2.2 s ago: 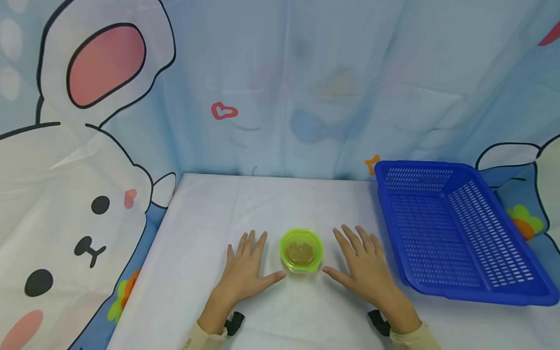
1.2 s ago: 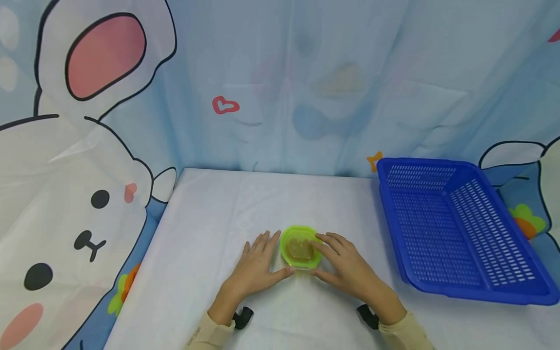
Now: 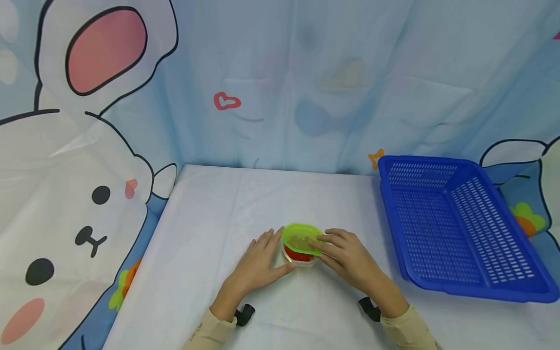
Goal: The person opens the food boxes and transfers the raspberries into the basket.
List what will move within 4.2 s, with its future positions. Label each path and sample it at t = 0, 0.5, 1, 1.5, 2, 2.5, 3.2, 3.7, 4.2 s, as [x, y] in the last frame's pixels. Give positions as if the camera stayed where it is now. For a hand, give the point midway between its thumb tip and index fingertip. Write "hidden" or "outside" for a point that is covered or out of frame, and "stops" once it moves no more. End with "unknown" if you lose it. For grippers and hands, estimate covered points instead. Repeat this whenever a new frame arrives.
green plastic lid: [303, 239] [303, 230] [315, 213] [321, 202] [317, 208] stops
right hand: [329, 247] [331, 238] [344, 224] [346, 205] [344, 206] [349, 210] [342, 215] [326, 231] [314, 243]

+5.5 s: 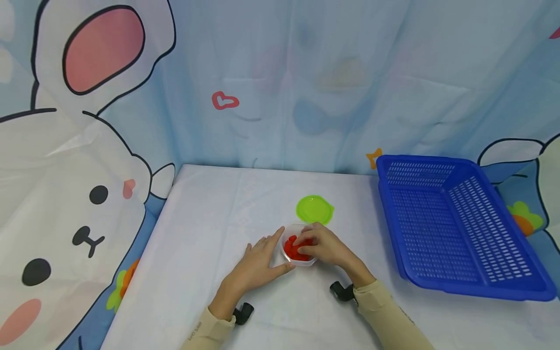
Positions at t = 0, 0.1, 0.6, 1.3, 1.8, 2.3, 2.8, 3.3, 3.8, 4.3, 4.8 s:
red raspberry: [297, 247] [296, 245] [306, 227] [369, 180] [399, 164] [401, 185] [397, 195] stops
right hand: [312, 245] [313, 242] [322, 226] [386, 178] [413, 164] [415, 183] [412, 191] [409, 163] [368, 178] [335, 202] [319, 232]

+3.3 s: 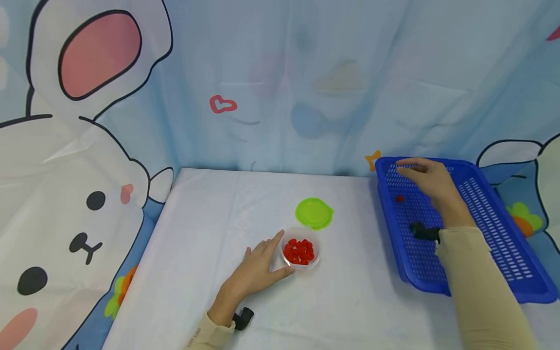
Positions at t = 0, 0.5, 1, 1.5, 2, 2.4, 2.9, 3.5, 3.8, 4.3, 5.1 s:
red raspberry: hidden hidden hidden hidden hidden hidden hidden [299, 246] [300, 242] [307, 233] [382, 176]
right hand: [408, 165] [367, 180] [334, 205] [319, 235] [316, 248] [315, 248] [315, 246] [315, 245] [316, 239] [321, 230] [394, 175]

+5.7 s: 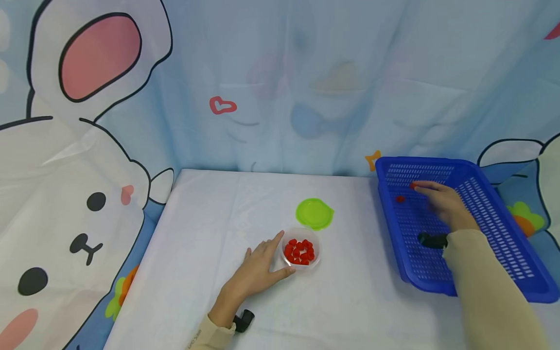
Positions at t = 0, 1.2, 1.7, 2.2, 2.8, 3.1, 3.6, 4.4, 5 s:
red raspberry: [413, 186] [411, 199] stops
right hand: [423, 184] [414, 169] [368, 184] [330, 215] [316, 236] [312, 238] [314, 241] stops

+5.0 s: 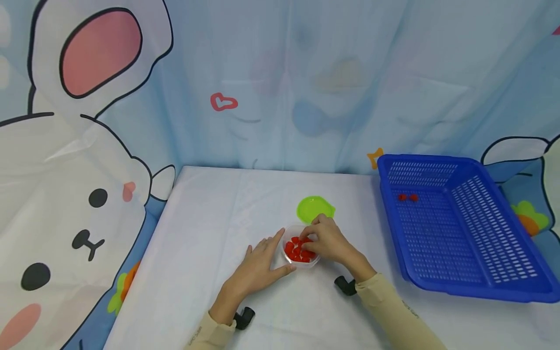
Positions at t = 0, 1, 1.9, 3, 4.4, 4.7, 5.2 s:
red raspberry: [302, 243] [314, 224] [408, 170] [409, 201] stops
right hand: [317, 242] [331, 224] [420, 170] [424, 199] [337, 215] [325, 227] [313, 245]

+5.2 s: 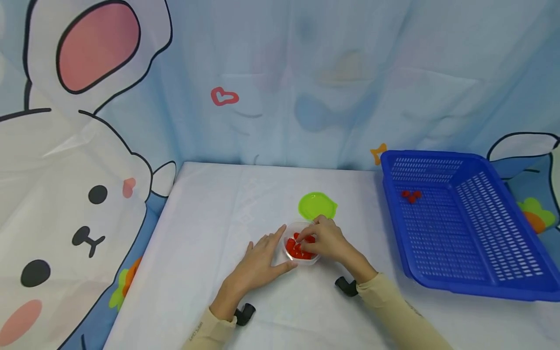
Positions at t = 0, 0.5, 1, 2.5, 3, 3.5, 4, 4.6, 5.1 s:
red raspberry: hidden hidden [298, 247] [311, 227] [351, 197] [406, 164] [423, 177] [423, 200] [423, 201]
right hand: [315, 242] [314, 244] [316, 246] [328, 228] [366, 199] [420, 167] [439, 175] [439, 198] [432, 179]

